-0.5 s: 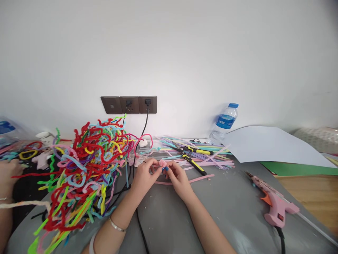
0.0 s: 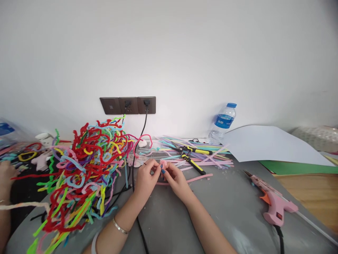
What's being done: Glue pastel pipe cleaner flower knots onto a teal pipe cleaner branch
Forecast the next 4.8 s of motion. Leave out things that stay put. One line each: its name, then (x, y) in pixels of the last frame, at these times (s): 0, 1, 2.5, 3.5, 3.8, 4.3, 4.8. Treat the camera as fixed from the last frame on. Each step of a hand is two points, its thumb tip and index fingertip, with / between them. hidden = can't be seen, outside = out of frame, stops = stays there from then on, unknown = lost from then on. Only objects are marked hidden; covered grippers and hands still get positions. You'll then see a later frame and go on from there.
left hand: (159, 165)/(159, 171) (162, 165)/(161, 168) (165, 168)/(161, 173) stops
right hand: (162, 169)/(161, 173) (163, 168)/(163, 168) (165, 164)/(163, 165) (168, 166)/(166, 166) (168, 166)/(164, 166) (168, 165)/(164, 161) (164, 167)/(162, 166)

